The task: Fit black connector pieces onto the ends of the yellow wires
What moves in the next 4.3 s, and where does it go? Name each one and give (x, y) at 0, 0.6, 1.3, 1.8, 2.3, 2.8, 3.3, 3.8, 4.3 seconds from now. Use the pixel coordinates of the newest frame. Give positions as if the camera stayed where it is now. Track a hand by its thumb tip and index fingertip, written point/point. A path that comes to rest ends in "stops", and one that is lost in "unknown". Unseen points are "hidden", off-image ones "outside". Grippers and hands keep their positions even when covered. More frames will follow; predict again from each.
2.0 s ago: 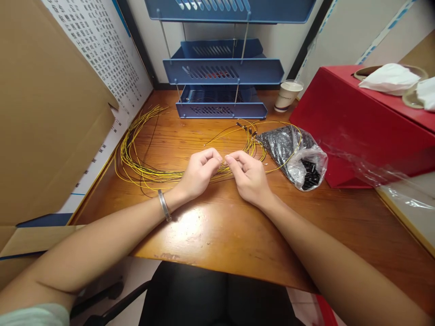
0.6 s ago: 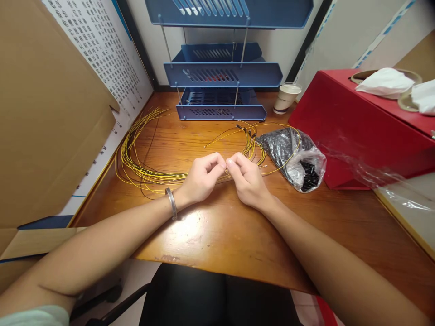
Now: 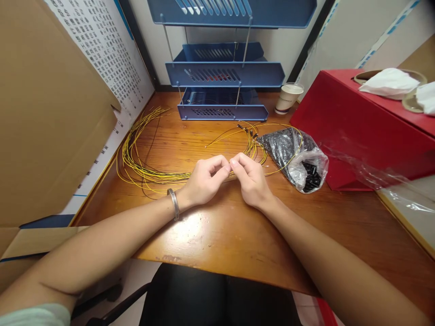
left hand: (233, 167)/(223, 178) (234, 167)/(224, 178) (232, 166)/(223, 177) (234, 168)/(224, 179) (234, 167)/(223, 178) (237, 176)/(227, 185) (237, 180)/(230, 188) (237, 179)/(227, 187) (237, 177)/(229, 185)

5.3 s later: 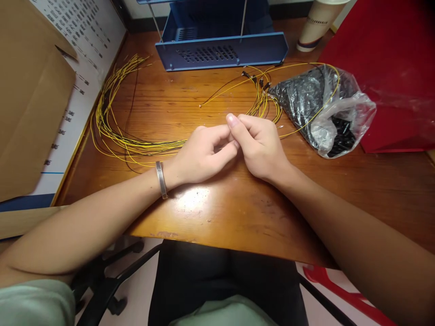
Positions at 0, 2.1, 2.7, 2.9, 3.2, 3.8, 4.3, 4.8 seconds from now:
thin yellow wire: (120, 158) (125, 158) (125, 157) (120, 157) (110, 157) stops
small black connector piece: hidden hidden hidden hidden hidden (249, 120) (252, 116) (257, 111)
left hand: (238, 144)/(230, 154) (239, 150)/(234, 156) (238, 158)/(228, 168) (240, 154)/(227, 166) (248, 146)/(218, 164) (239, 147)/(218, 162) (242, 141)/(225, 159) (238, 133)/(227, 154)
right hand: (225, 115)/(241, 146) (224, 119)/(242, 140) (221, 121)/(238, 143) (226, 117)/(240, 137) (256, 110)/(258, 104) (235, 125)/(241, 109) (251, 86)/(246, 97) (263, 70)/(247, 114)

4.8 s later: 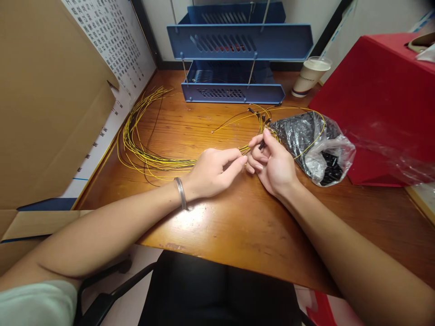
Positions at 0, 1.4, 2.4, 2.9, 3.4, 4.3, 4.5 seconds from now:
thin yellow wire: (141, 170) (141, 171) (149, 174) stops
small black connector piece: (262, 145) (245, 146) hidden hidden hidden hidden hidden
left hand: (246, 160)/(235, 175) (242, 156)/(240, 166) (253, 170)/(250, 178) stops
right hand: (267, 119)/(253, 145) (246, 144)/(242, 136) (250, 130)/(241, 145) (244, 138)/(246, 149) (242, 138)/(248, 152) (243, 141)/(248, 154) (242, 142)/(246, 155)

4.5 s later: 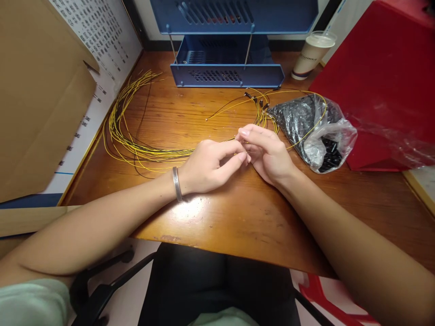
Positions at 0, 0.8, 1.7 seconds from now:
left hand: (246, 157)/(244, 165) (250, 177)/(242, 185) (248, 174)/(237, 182)
right hand: (237, 127)/(242, 142) (232, 132)/(235, 148) (230, 133)/(236, 152)

